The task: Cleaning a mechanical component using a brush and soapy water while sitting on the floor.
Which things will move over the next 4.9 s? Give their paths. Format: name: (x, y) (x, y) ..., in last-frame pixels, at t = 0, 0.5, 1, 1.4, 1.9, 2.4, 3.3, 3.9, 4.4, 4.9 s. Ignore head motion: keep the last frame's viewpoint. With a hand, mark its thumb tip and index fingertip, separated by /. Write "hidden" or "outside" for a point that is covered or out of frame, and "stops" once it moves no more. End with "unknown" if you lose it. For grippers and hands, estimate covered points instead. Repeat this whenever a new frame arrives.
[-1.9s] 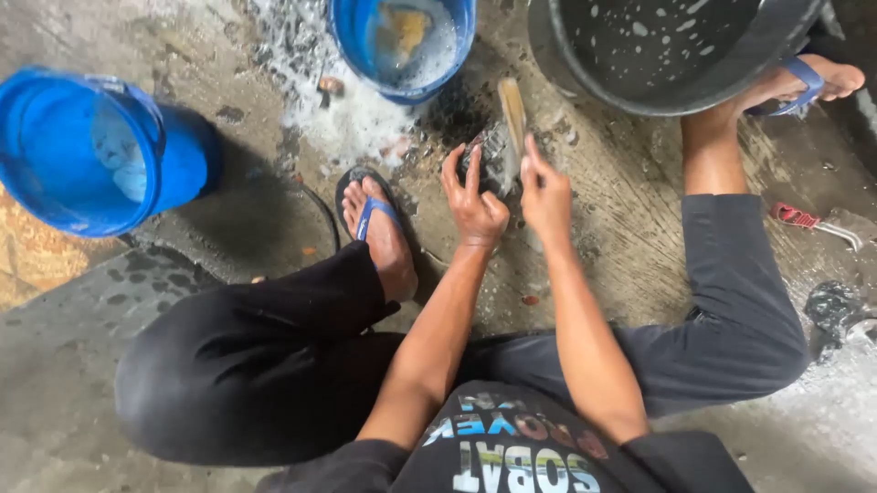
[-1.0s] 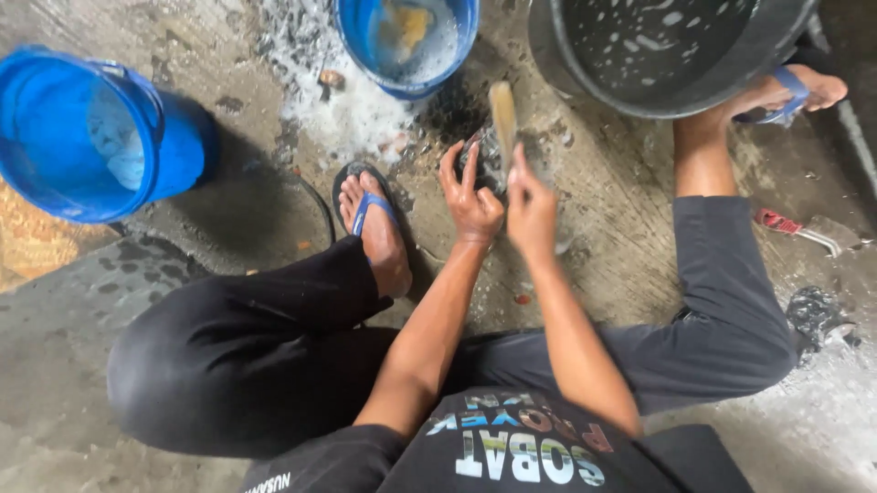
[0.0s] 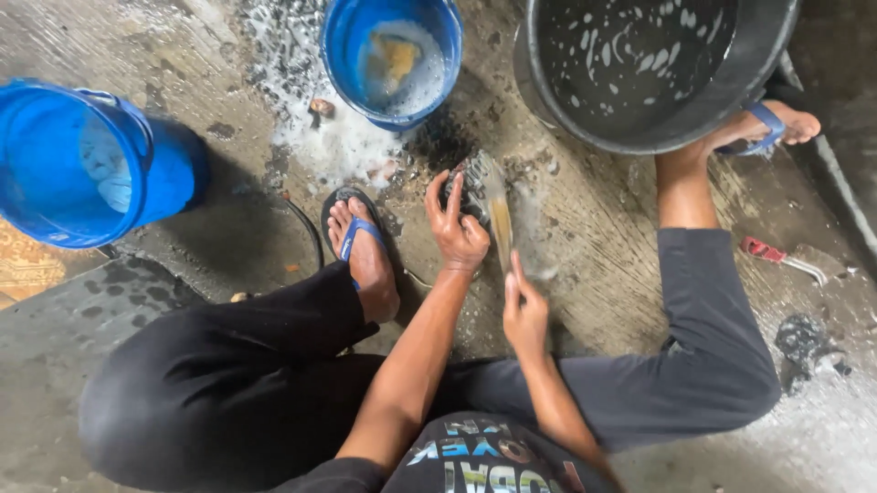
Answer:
wooden-handled scrub brush: (502, 230) (500, 215) (516, 181) (518, 183) (493, 149) (495, 148) (507, 182) (503, 220) (488, 215) (467, 179)
left hand: (460, 216)/(460, 174) (457, 219)/(459, 174) (460, 218)/(459, 176) (460, 218)/(460, 175) (459, 219)/(459, 175) (461, 220)/(458, 176) (461, 224)/(457, 178) (462, 223)/(457, 177) (453, 227)/(434, 184) (462, 218)/(446, 181)
right hand: (513, 278)/(514, 254) (508, 257)/(510, 233) (536, 217)/(531, 197) (540, 213)/(533, 195) (517, 176)/(501, 171) (512, 179)/(508, 159) (513, 225)/(516, 202) (509, 263)/(513, 239) (502, 251)/(503, 231) (491, 218)/(486, 200)

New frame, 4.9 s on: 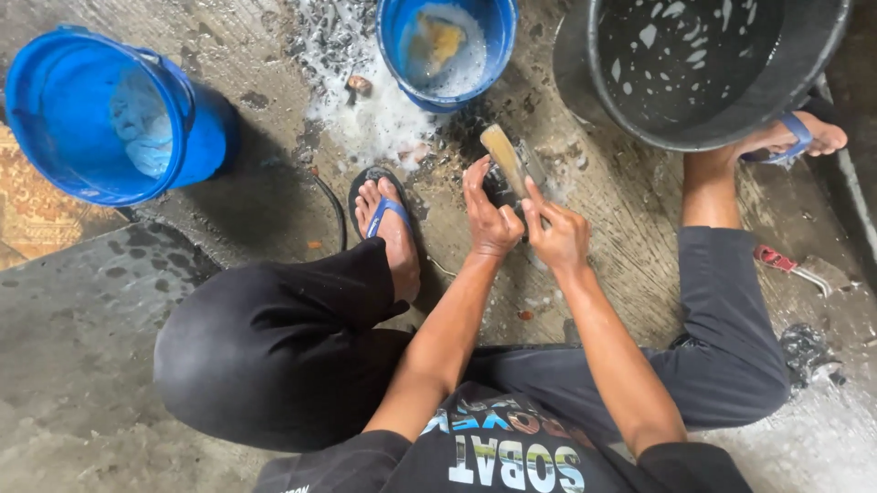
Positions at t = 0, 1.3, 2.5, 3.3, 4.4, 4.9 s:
wooden-handled scrub brush: (508, 163) (508, 170) (530, 150) (533, 190) (541, 172) (547, 188)
right hand: (529, 203)/(525, 185) (529, 211)/(527, 192) (541, 190)/(545, 168) (535, 230)/(540, 209) (542, 216)/(545, 195) (560, 228)/(557, 212)

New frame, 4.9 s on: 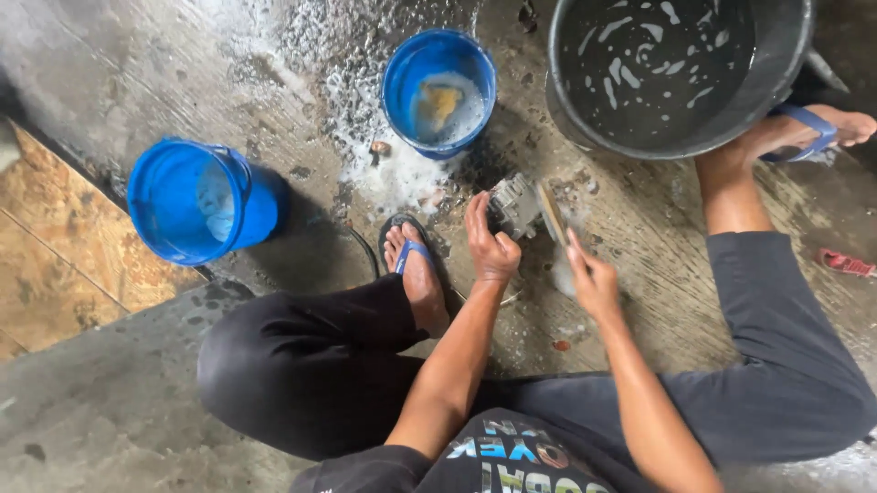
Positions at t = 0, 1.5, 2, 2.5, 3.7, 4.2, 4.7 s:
wooden-handled scrub brush: (554, 216) hidden (466, 139) (545, 249) (522, 200) (552, 242) (532, 210)
left hand: (494, 233)/(486, 196) (519, 247)/(490, 200) (485, 188)/(490, 199) (475, 191)/(483, 201) (482, 183)/(487, 199) (481, 185)/(489, 203) (477, 191)/(488, 206)
right hand: (572, 252)/(568, 237) (466, 125)/(474, 119) (503, 147)/(509, 170) (559, 290)/(564, 267) (546, 226)/(539, 212) (580, 274)/(574, 258) (559, 239)/(553, 226)

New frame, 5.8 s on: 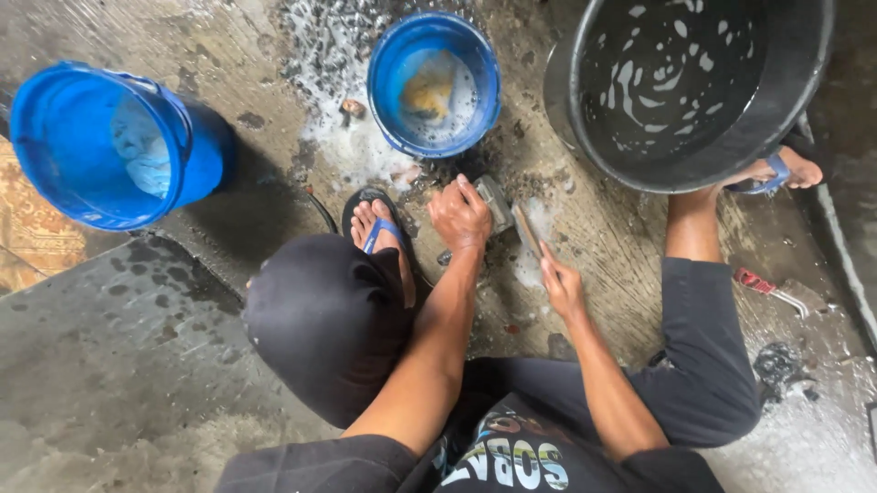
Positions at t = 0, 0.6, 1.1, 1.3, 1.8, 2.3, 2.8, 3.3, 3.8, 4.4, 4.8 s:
wooden-handled scrub brush: (528, 233) (497, 174) (507, 180) (522, 213) (500, 192) (490, 175) (496, 216) (520, 234) (514, 205) (496, 183) (504, 178)
right hand: (546, 262)/(539, 246) (515, 203)/(513, 188) (523, 210)/(520, 191) (537, 246)/(534, 231) (512, 235)/(515, 214) (496, 214)/(503, 192) (503, 256)/(510, 236) (535, 268)/(533, 250) (533, 242)/(531, 223) (511, 217)/(511, 197) (521, 207)/(518, 191)

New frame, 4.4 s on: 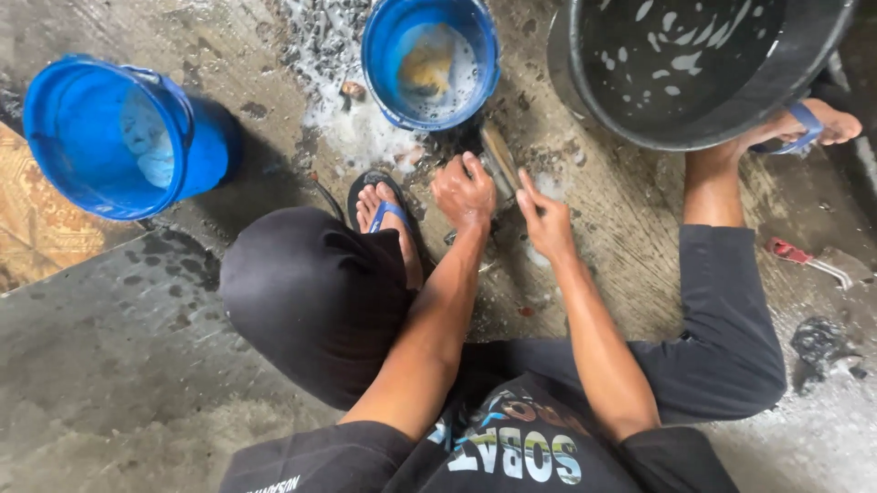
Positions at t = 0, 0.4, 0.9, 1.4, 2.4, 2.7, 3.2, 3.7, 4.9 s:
wooden-handled scrub brush: (502, 160) (510, 155) (552, 230) (573, 227) hidden hidden (511, 119) (537, 171) (531, 195)
left hand: (468, 154)/(467, 164) (471, 155)/(470, 166) (527, 169)/(477, 165) (514, 174)/(495, 160) (503, 175)/(483, 150) (499, 183)/(502, 159) (490, 186)/(477, 151) (500, 196)/(496, 163) (501, 177)/(482, 164)
right hand: (518, 194)/(517, 174) (529, 185)/(525, 169) (566, 254)/(566, 244) (588, 259)/(589, 241) (480, 76)/(479, 61) (445, 107)/(464, 114) (512, 175)/(526, 167) (491, 215)/(531, 204) (544, 242)/(543, 210)

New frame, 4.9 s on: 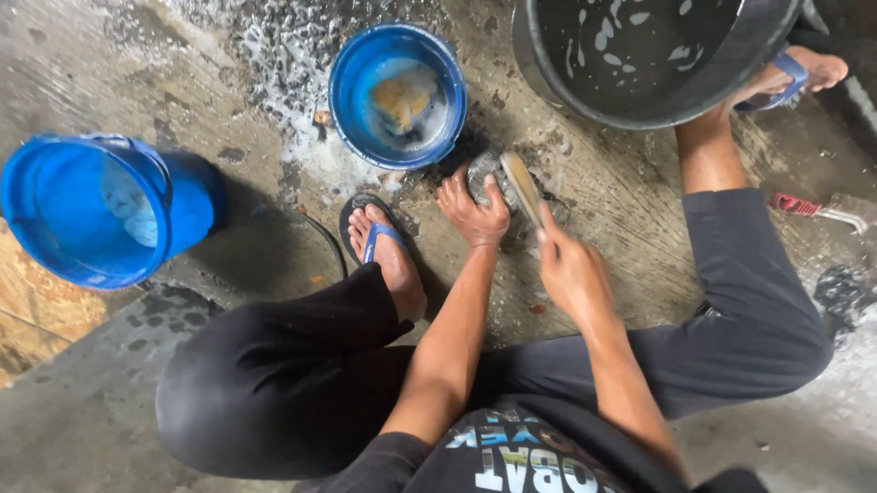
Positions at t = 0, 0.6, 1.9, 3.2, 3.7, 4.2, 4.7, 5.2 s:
wooden-handled scrub brush: (525, 190) (508, 149) (502, 145) (528, 151) (504, 148) (514, 155) (537, 177) (536, 186)
right hand: (546, 236)/(540, 204) (522, 176)/(521, 154) (519, 159)/(515, 142) (548, 184)/(545, 169) (525, 159)/(516, 148) (540, 181)/(532, 167) (560, 205)/(555, 194) (535, 188)/(529, 174)

